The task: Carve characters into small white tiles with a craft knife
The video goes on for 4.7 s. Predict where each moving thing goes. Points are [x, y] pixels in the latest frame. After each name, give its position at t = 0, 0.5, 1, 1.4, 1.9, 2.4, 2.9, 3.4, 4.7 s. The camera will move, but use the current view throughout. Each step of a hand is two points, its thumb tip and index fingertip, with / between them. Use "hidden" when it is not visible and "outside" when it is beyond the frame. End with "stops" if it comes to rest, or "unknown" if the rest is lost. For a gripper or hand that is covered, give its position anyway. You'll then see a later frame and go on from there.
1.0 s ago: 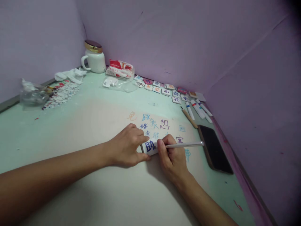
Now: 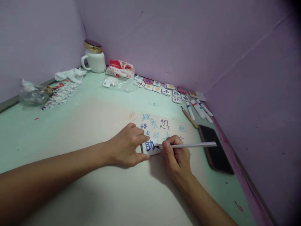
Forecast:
silver craft knife: [187, 146] [183, 146] [182, 147] [182, 146] [195, 145] [187, 142] [187, 142] [187, 141] [184, 142]
right hand: [165, 142]/[165, 151] [160, 143]/[160, 149] [161, 144]/[161, 151] [161, 145]/[162, 152] [171, 140]/[169, 148] [166, 138]/[165, 146] [167, 140]/[166, 146] [166, 140]/[167, 147] [163, 141]/[165, 148]

